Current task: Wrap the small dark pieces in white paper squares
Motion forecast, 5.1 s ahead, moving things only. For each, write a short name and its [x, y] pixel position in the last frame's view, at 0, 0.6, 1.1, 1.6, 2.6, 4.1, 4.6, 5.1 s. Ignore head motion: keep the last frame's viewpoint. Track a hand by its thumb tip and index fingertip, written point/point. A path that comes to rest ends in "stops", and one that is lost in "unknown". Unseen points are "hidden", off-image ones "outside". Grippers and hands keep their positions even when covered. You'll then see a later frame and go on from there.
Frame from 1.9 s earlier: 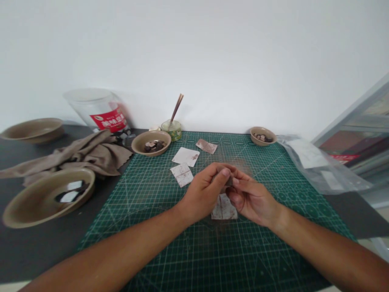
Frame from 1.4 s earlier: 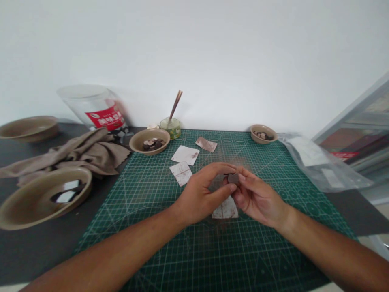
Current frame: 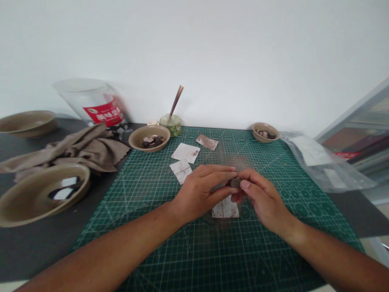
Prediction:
small dark brown piece: [235, 183] [237, 183] [234, 185] [233, 191] hidden [236, 178] stops
left hand: [233, 190]/[238, 176] [236, 192]/[242, 177] [234, 188]/[239, 188] [230, 180]/[238, 182] [241, 200]/[241, 195] [235, 186]/[238, 175] stops
right hand: [241, 181]/[235, 188] [244, 180]/[235, 178] [238, 184]/[226, 174] [237, 187]/[226, 181] [238, 189]/[229, 182] [243, 175]/[237, 175] [236, 175]/[234, 182] [241, 177]/[234, 179]

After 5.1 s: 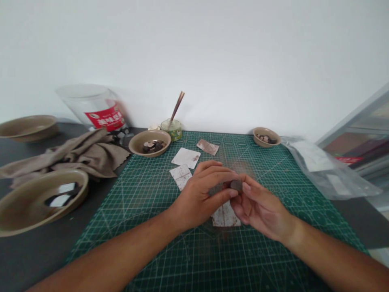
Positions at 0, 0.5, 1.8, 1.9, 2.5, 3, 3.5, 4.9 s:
small dark brown piece: [236, 186] [233, 192] [235, 193] [235, 193] [233, 194] [231, 195] [223, 208] [220, 215]
left hand: [237, 193]/[240, 181] [237, 199]/[240, 189] [235, 201]/[239, 191] [235, 201]/[238, 192] [232, 199]/[236, 195] [222, 182]/[229, 181] [215, 219]/[213, 208] [214, 221]/[210, 214]
right hand: [242, 184]/[235, 186] [239, 191]/[227, 179] [243, 190]/[232, 182] [242, 191]/[231, 183] [238, 195]/[226, 177] [235, 194]/[234, 195] [222, 216]/[226, 214] [223, 218]/[221, 222]

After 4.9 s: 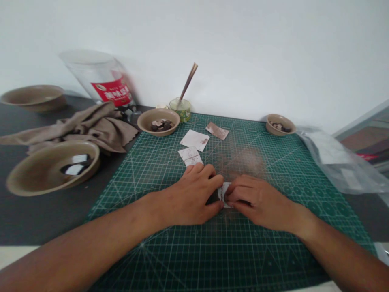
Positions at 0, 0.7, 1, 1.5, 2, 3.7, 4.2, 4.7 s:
small dark brown piece: [226, 196] [227, 196] [226, 192] [234, 196] [227, 187] hidden hidden [230, 199]
left hand: [219, 201]/[216, 194] [218, 202]/[215, 195] [219, 202]/[216, 192] [219, 202]/[218, 188] stops
right hand: [228, 199]/[227, 203] [234, 199]/[233, 204] [234, 197]/[233, 201] [234, 200]/[235, 203] [234, 195]/[233, 198] unknown

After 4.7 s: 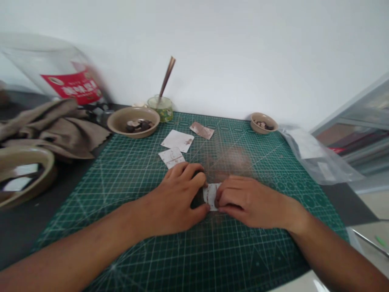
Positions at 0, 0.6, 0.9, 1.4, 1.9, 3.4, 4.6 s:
small dark brown piece: [217, 202] [219, 199] [216, 200] [213, 191] [218, 200] [216, 188] [209, 198]
right hand: [218, 205]/[218, 206] [220, 202]/[221, 207] [218, 204]/[218, 208] [219, 201]/[217, 206] [221, 202]/[222, 207] [221, 196]/[221, 201] [220, 199]/[220, 203]

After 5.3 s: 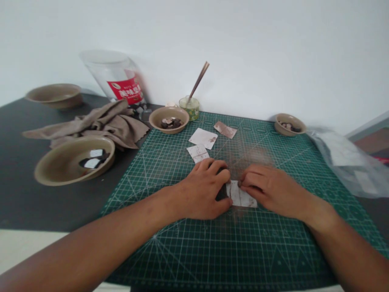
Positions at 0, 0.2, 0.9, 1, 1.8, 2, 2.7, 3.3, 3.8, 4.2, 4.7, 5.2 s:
small dark brown piece: [240, 184] [241, 195] [240, 196] [239, 187] [246, 195] [239, 182] [244, 185] [236, 189] [240, 183] [246, 191] [238, 198] [238, 184]
right hand: [246, 191]/[246, 196] [245, 197]/[245, 203] [244, 197]/[242, 201] [246, 196]/[244, 200] [247, 196]/[247, 201] [246, 190]/[244, 194] [245, 194]/[248, 199] [244, 193]/[246, 197] [245, 193]/[246, 198] [246, 197]/[248, 203] [244, 199]/[245, 205] [246, 194]/[245, 200]

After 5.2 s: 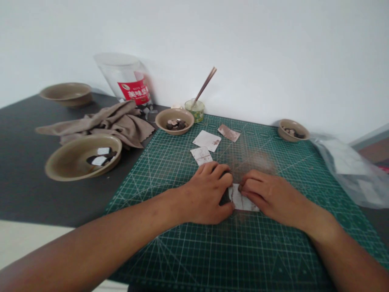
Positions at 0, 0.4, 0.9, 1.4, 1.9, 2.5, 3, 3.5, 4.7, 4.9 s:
small dark brown piece: [241, 188] [243, 187] [242, 199] [243, 186] [247, 202] [242, 188] [238, 201] [243, 187] [238, 200] [248, 200]

